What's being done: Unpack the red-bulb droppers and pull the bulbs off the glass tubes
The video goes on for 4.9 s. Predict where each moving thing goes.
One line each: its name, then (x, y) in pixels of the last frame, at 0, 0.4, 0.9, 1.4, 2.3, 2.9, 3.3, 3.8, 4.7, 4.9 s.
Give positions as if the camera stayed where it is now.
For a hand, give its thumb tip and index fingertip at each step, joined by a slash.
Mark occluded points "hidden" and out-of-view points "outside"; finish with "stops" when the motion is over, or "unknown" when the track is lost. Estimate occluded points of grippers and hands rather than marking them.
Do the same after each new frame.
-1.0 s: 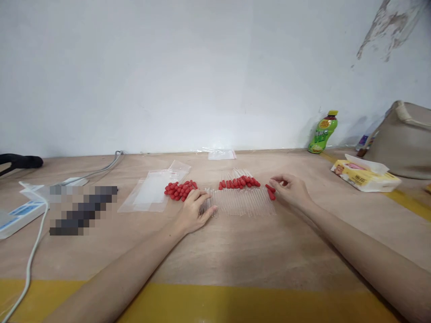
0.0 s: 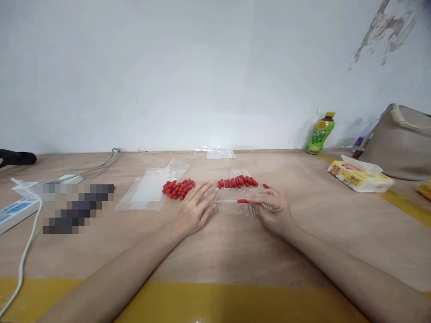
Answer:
red rubber bulb: (242, 201) (236, 207) (236, 215) (235, 215) (266, 179) (270, 181) (269, 184) (267, 185) (271, 184) (272, 183)
clear glass tube: (226, 201) (225, 208) (229, 214) (229, 215) (208, 192) (209, 192) (208, 196) hidden hidden hidden
red rubber bulb: hidden hidden hidden hidden hidden hidden hidden hidden (245, 176) (245, 197)
clear glass tube: hidden hidden hidden hidden hidden hidden hidden hidden (234, 170) (232, 193)
left hand: (213, 205)/(219, 191) (222, 210)/(222, 210) (224, 214)/(230, 208) (225, 218)/(229, 215) (202, 197)/(203, 197) (207, 198)/(215, 196) (216, 208)/(219, 199) (218, 214)/(219, 197) (212, 207)/(218, 196) (211, 207)/(224, 197)
right hand: (252, 199)/(246, 199) (245, 208)/(241, 207) (237, 213)/(233, 213) (236, 217)/(232, 215) (267, 185)/(263, 179) (274, 184)/(272, 182) (273, 183)/(270, 184) (269, 182)/(268, 183) (247, 180)/(245, 178) (257, 198)/(247, 196)

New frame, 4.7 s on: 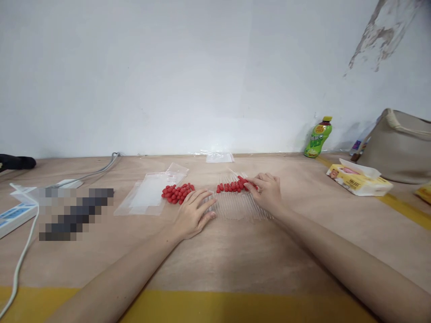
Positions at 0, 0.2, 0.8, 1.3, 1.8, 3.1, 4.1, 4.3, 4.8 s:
red rubber bulb: (244, 180) (245, 202) (241, 212) (241, 217) (238, 219) (277, 180) (267, 188) (267, 187) hidden
clear glass tube: (234, 174) (232, 197) (229, 211) (233, 217) (232, 220) (211, 194) (211, 201) hidden hidden
left hand: (212, 212)/(218, 200) (211, 212)/(224, 202) (223, 213)/(228, 209) (231, 218)/(234, 213) (230, 223)/(232, 220) (206, 198)/(210, 200) (222, 223)/(222, 202) (221, 221)/(223, 205) (220, 218)/(220, 204)
right hand: (247, 184)/(245, 182) (257, 202)/(247, 200) (243, 220)/(239, 209) (237, 219)/(235, 214) (240, 221)/(236, 217) (279, 183)/(280, 180) (271, 186)/(272, 186) (270, 186)/(270, 186) (255, 185)/(254, 186)

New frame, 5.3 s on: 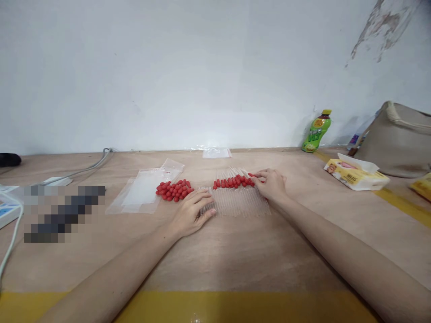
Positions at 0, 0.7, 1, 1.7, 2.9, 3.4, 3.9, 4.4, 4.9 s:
red rubber bulb: (253, 175) (240, 209) (237, 217) (236, 220) (269, 180) (267, 183) (266, 185) (268, 184) (271, 182)
clear glass tube: (243, 170) (228, 210) (230, 217) (228, 219) (208, 191) (206, 198) hidden hidden hidden
red rubber bulb: hidden hidden hidden hidden hidden hidden hidden (248, 177) (240, 206)
clear glass tube: hidden hidden hidden hidden hidden hidden hidden (239, 171) (227, 203)
left hand: (213, 210)/(215, 201) (222, 213)/(225, 207) (227, 221)/(228, 215) (223, 222)/(226, 219) (203, 197)/(212, 191) (217, 215)/(216, 196) (216, 215)/(216, 196) (210, 205)/(213, 194) (219, 211)/(223, 193)
right hand: (253, 177)/(252, 177) (245, 212)/(238, 204) (236, 219)/(232, 213) (238, 222)/(231, 218) (275, 181)/(275, 176) (270, 185)/(270, 181) (264, 183)/(264, 182) (249, 177)/(248, 178) (250, 207)/(242, 203)

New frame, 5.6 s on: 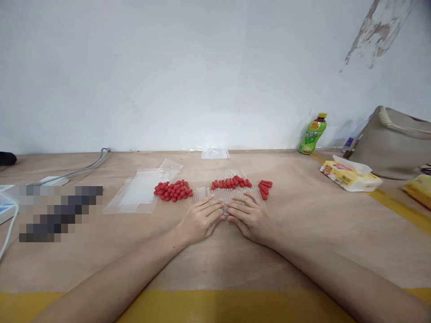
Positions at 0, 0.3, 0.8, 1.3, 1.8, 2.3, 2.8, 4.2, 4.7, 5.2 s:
red rubber bulb: (230, 215) (231, 215) (234, 216) (276, 177) (270, 177) (267, 183) hidden (268, 183) stops
clear glass tube: (224, 215) (225, 214) (225, 215) (209, 185) (208, 190) (205, 197) hidden hidden hidden hidden
red rubber bulb: hidden hidden hidden hidden hidden hidden (247, 182) (236, 210) (235, 217) (235, 218)
clear glass tube: hidden hidden hidden hidden hidden hidden (241, 175) (227, 210) (227, 215) (227, 218)
left hand: (223, 217)/(226, 213) (221, 217)/(226, 215) (218, 217)/(225, 213) (203, 195)/(210, 184) (204, 197)/(213, 187) (214, 210)/(214, 189) (215, 215)/(212, 188) (223, 213)/(226, 208) (224, 218)/(226, 216) (222, 221)/(226, 220)
right hand: (231, 216)/(224, 212) (231, 217)/(222, 211) (239, 217)/(226, 213) (272, 179)/(274, 175) (273, 180)/(274, 177) (273, 181)/(272, 181) (249, 180)/(249, 181) (234, 219)/(232, 207) (235, 217)/(232, 215) (238, 220)/(231, 217)

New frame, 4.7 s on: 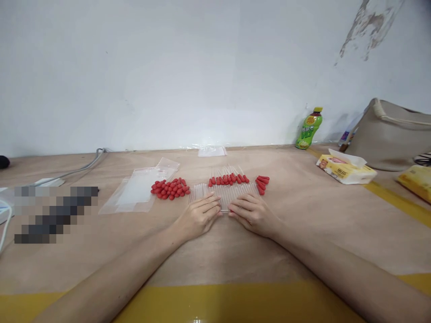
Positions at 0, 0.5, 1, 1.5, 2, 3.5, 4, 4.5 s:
red rubber bulb: (232, 213) (232, 214) (234, 212) (257, 186) (272, 171) (262, 179) hidden hidden
clear glass tube: (224, 212) (225, 214) (225, 213) (207, 192) (207, 185) hidden hidden hidden
red rubber bulb: hidden hidden hidden hidden hidden hidden (233, 179) (226, 173)
clear glass tube: hidden hidden hidden hidden hidden hidden (228, 171) (217, 169)
left hand: (221, 214)/(223, 213) (219, 217)/(223, 216) (217, 216)/(222, 214) (201, 199)/(205, 197) (201, 193)/(209, 187) (214, 213)/(218, 198) (214, 212)/(217, 197) (209, 205)/(214, 192)
right hand: (232, 213)/(229, 211) (235, 216)/(228, 213) (244, 214)/(231, 213) (257, 189)/(253, 185) (273, 177)/(273, 171) (266, 176)/(265, 179) (227, 182)/(228, 177) (232, 175)/(228, 172)

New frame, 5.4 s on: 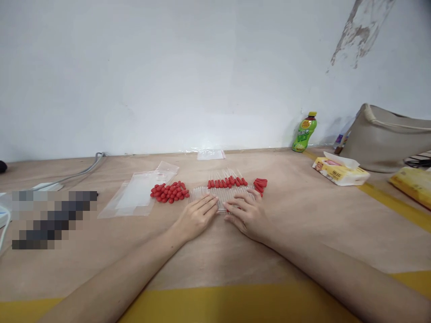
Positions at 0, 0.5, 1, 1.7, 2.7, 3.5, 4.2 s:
red rubber bulb: (229, 212) (229, 216) (231, 217) (230, 217) (251, 193) (260, 170) (261, 179)
clear glass tube: (222, 212) (222, 215) (223, 216) (222, 217) (212, 201) (210, 195) hidden
left hand: (217, 212)/(221, 206) (220, 216)/(222, 214) (219, 219)/(222, 217) (217, 220)/(220, 217) (200, 203)/(204, 200) (209, 200)/(215, 200) (215, 218)/(218, 200)
right hand: (228, 216)/(222, 208) (228, 216)/(228, 215) (232, 218)/(229, 218) (231, 220)/(226, 216) (252, 195)/(248, 189) (263, 171)/(265, 172) (263, 174)/(264, 175)

